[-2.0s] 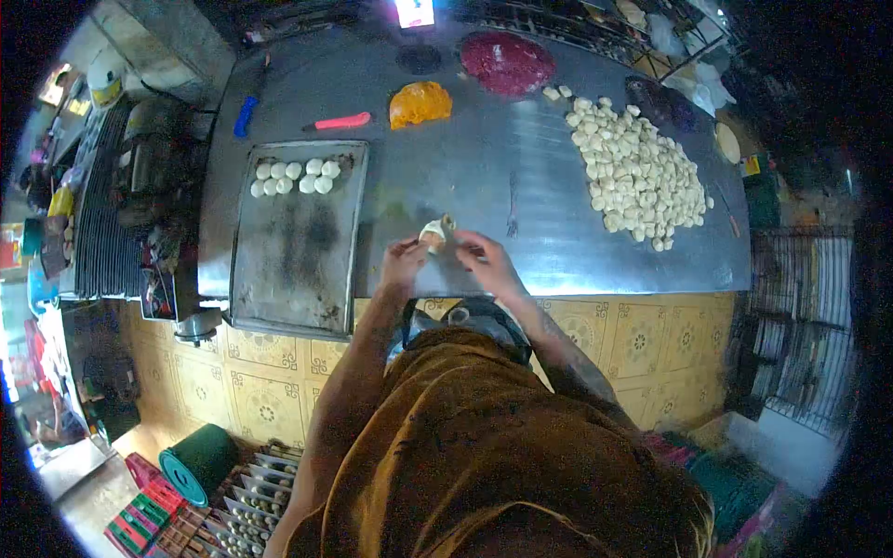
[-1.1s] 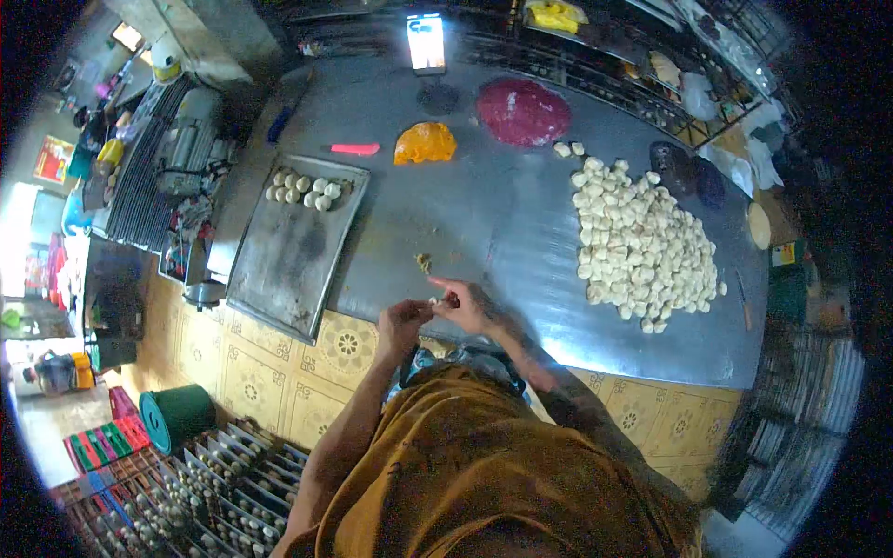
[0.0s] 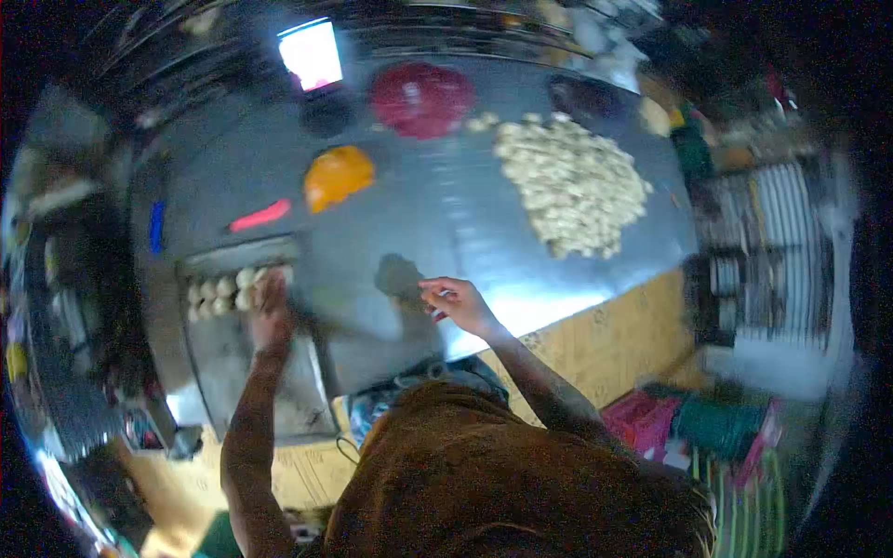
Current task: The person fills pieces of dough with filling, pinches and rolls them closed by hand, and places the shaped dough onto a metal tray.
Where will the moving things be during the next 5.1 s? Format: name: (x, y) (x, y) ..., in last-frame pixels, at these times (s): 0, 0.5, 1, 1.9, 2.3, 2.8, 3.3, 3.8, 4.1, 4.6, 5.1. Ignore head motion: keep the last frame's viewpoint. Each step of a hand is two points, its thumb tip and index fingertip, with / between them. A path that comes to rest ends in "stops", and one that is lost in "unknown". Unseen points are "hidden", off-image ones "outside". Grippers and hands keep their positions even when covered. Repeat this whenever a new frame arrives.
small brown filling lump: (400, 301) (400, 301) (400, 301) hidden hidden (399, 331) hidden hidden hidden hidden hidden
white dough piece: hidden hidden (471, 273) (367, 391) (407, 394) (389, 330) (398, 307) (396, 314) (401, 321) (436, 330) (367, 322)
white dough piece: hidden hidden (489, 256) (468, 280) stops
left hand: (282, 301)/(282, 279) (353, 330)/(351, 316) (449, 316)/(439, 297) (365, 402)/(364, 394) (417, 397)/(417, 394) (376, 331)/(392, 328) (400, 312)/(402, 310) (400, 330)/(396, 318) (397, 330)/(394, 321) (443, 340)/(436, 321) (364, 335)/(361, 324)
right hand: (430, 295)/(423, 280) (561, 199)/(563, 190) (490, 263)/(494, 259) (410, 319)/(403, 310) (422, 322)/(418, 315) (403, 331)/(395, 322) (441, 334)/(427, 315) (409, 318)/(406, 310) (412, 334)/(409, 321) (450, 343)/(441, 329) (377, 316)/(372, 315)

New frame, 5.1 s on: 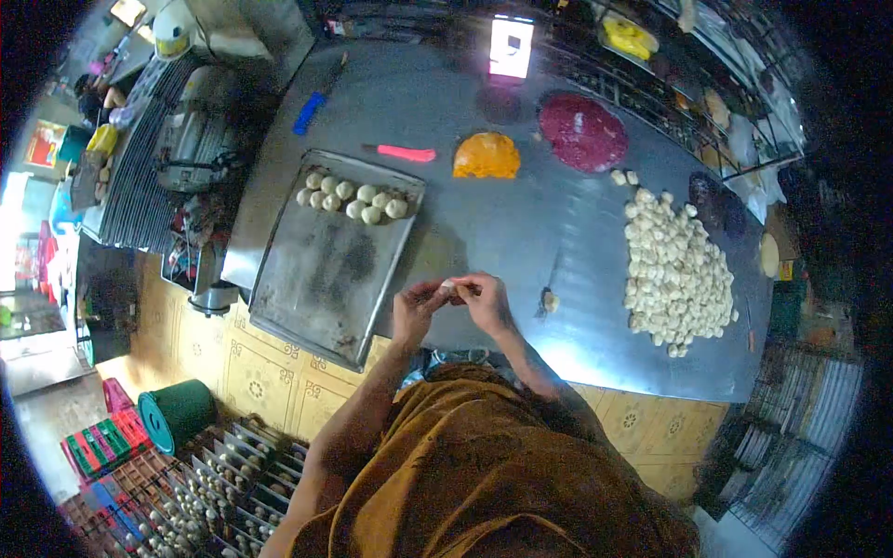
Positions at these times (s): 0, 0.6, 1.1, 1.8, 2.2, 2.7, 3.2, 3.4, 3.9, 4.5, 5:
orange filling mound: (486, 156) (486, 156) (486, 156) (486, 156) (486, 156) (486, 156) (486, 156) (486, 156) (472, 160) (551, 266) (558, 267)
white dough piece: (448, 286) (383, 219) stops
white dough piece: (550, 301) (550, 301) (550, 301) (550, 301) (547, 298) (564, 308) (554, 309) (476, 298) hidden hidden (454, 355)
left hand: (442, 289)/(444, 281) (383, 240)/(390, 212) (362, 211)/(364, 184) (366, 209)/(365, 183) (394, 209)/(396, 188) (558, 316)/(543, 300) (569, 313)/(569, 313) (486, 301)/(487, 296) (296, 378)/(300, 378) (335, 347)/(337, 359) (463, 362)/(460, 355)
right hand: (461, 284)/(456, 281) (539, 294)/(538, 282) (429, 257)/(435, 231) (391, 215)/(396, 191) (536, 290)/(546, 275) (574, 312)/(583, 304) (578, 313)/(585, 300) (524, 273)/(531, 255) (482, 178)/(467, 140) (552, 277)/(573, 240) (566, 318)/(570, 309)

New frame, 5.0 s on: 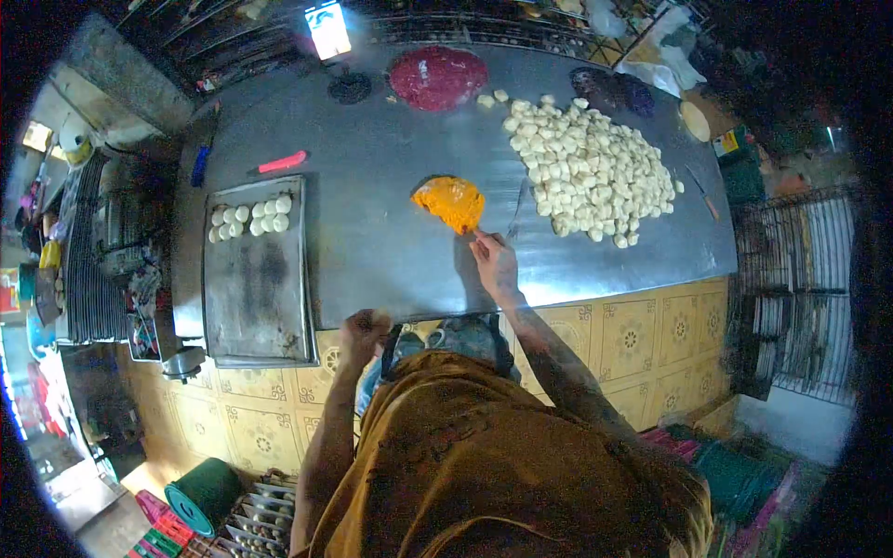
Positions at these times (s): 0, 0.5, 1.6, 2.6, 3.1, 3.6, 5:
white dough piece: (380, 322) (399, 318) (378, 271) (377, 272) (213, 287) (213, 271) (213, 271)
left hand: (383, 323)/(380, 318) (401, 312)/(401, 314) (374, 270)/(371, 264) (367, 279)/(357, 262) (219, 280)/(217, 273) (206, 286)/(202, 271) (416, 264)/(416, 268)
right hand: (473, 245)/(475, 235) (457, 236)/(460, 232) (382, 273)/(381, 259) (381, 269)/(376, 262) (287, 276)/(281, 265) (492, 231)/(489, 219) (469, 235)/(474, 232)

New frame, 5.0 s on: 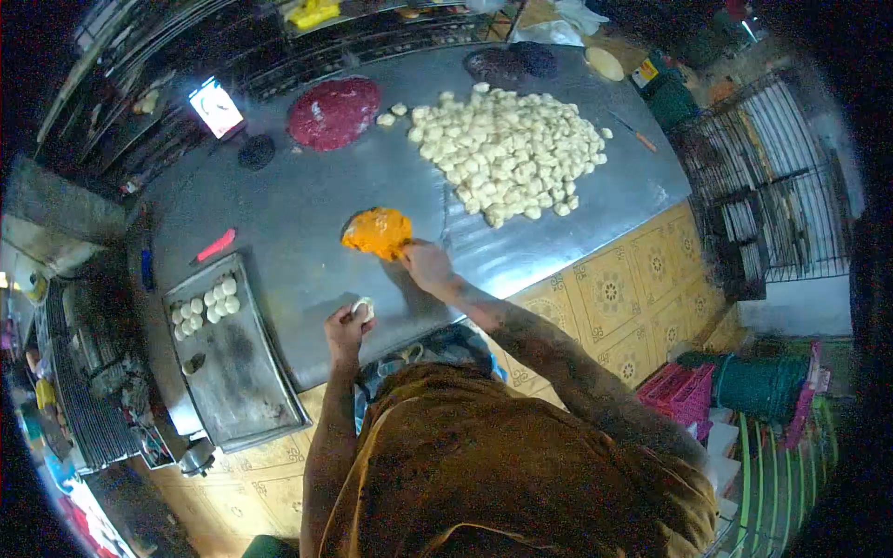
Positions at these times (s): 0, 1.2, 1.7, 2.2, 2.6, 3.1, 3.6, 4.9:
white dough piece: (363, 310) (361, 308) (324, 332) (191, 396) (191, 379) stops
white dough piece: hidden hidden hidden hidden hidden (471, 203) (332, 320) (330, 325)
left hand: (362, 305)/(365, 308) (356, 316)/(356, 311) (320, 338)/(307, 327) (192, 392)/(187, 388) (205, 389)/(200, 381) (380, 292)/(375, 282) (339, 323)/(335, 319) (336, 325)/(330, 317)
right hand: (405, 259)/(409, 255) (368, 310)/(358, 300) (329, 329)/(323, 324) (245, 361)/(236, 348) (390, 277)/(383, 266) (464, 213)/(463, 207) (396, 258)/(399, 248) (343, 328)/(337, 316)

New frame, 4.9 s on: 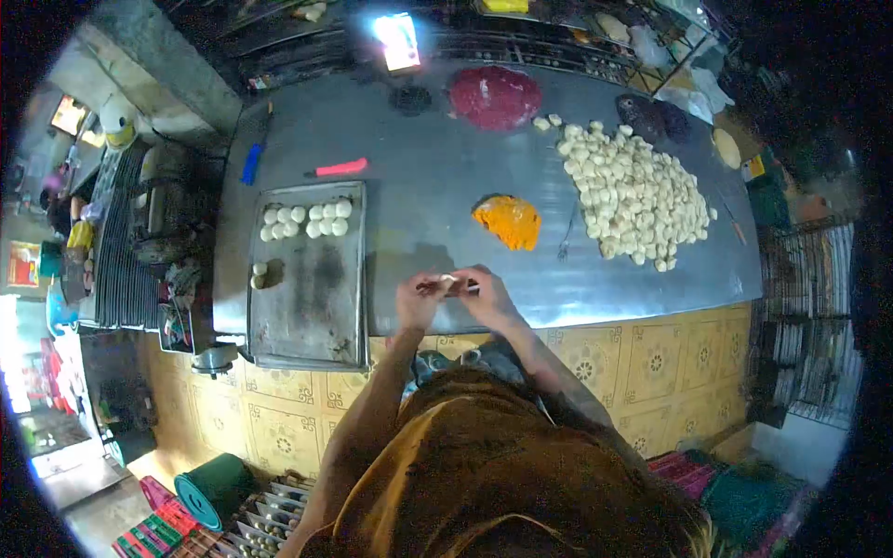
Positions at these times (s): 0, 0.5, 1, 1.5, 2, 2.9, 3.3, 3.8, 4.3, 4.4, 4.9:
white dough piece: (448, 282) (478, 290) (373, 290) hidden hidden (270, 267) stops
white dough piece: hidden hidden hidden hidden hidden (439, 285) (435, 291) (495, 260) (461, 279) (452, 285) (485, 296)
left hand: (447, 285)/(443, 276) (480, 288)/(476, 284) (358, 291)/(361, 287) (269, 270)/(274, 265) (272, 264)/(273, 256) (445, 277)/(445, 275) (441, 286)/(438, 286) (502, 255)/(503, 261) (458, 283)/(457, 272) (450, 288)/(450, 279) (484, 300)/(488, 291)
right hand: (459, 289)/(459, 276) (490, 296)/(486, 286) (379, 283)/(373, 279) (195, 267)/(186, 269) (442, 294)/(426, 277) (529, 246)/(536, 237) (529, 245)/(533, 243) (511, 277)/(512, 268) (473, 280)/(469, 268) (464, 289)/(460, 275) (515, 279)/(509, 274)

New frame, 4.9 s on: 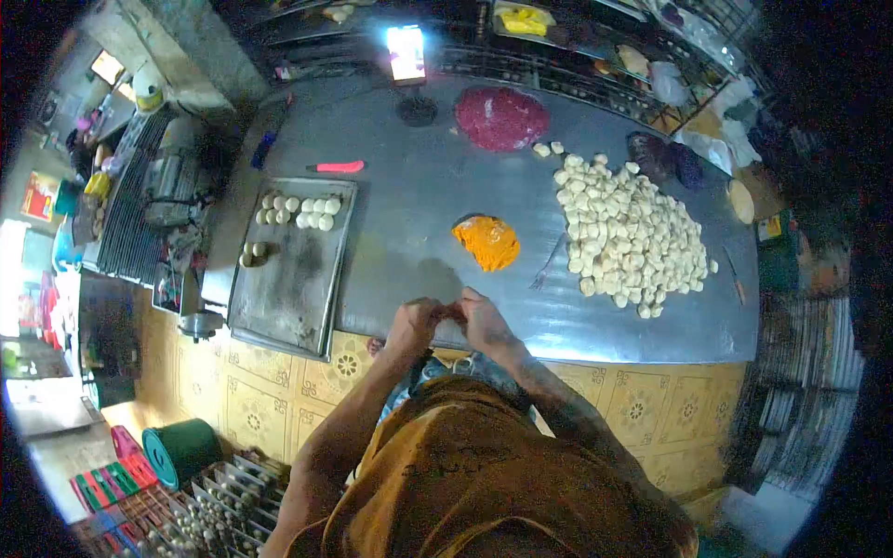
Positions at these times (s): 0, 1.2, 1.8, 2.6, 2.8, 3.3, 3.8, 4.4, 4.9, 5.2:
white dough piece: (446, 311) hidden (254, 260) (254, 260) (254, 260) (254, 260) (254, 260) (254, 260) (254, 260) hidden
white dough piece: hidden hidden hidden (407, 300) (440, 302) (444, 285) (418, 292) (438, 290) (321, 280) (251, 246)
left hand: (440, 315)/(445, 306) (243, 266)/(246, 258) (450, 295)/(451, 286) (410, 298)/(407, 300) (441, 299)/(440, 302) (433, 283)/(438, 286) (414, 293)/(413, 286) (432, 302)/(432, 287) (310, 280)/(314, 275) (258, 250)/(259, 244)
right hand: (474, 300)/(468, 293) (401, 292)/(399, 282) (580, 240)/(586, 241) (500, 268)/(504, 265) (494, 279)/(495, 280) (454, 295)/(452, 280) (425, 300)/(422, 286) (443, 306)/(443, 296) (332, 283)/(330, 276) (331, 273)/(330, 259)

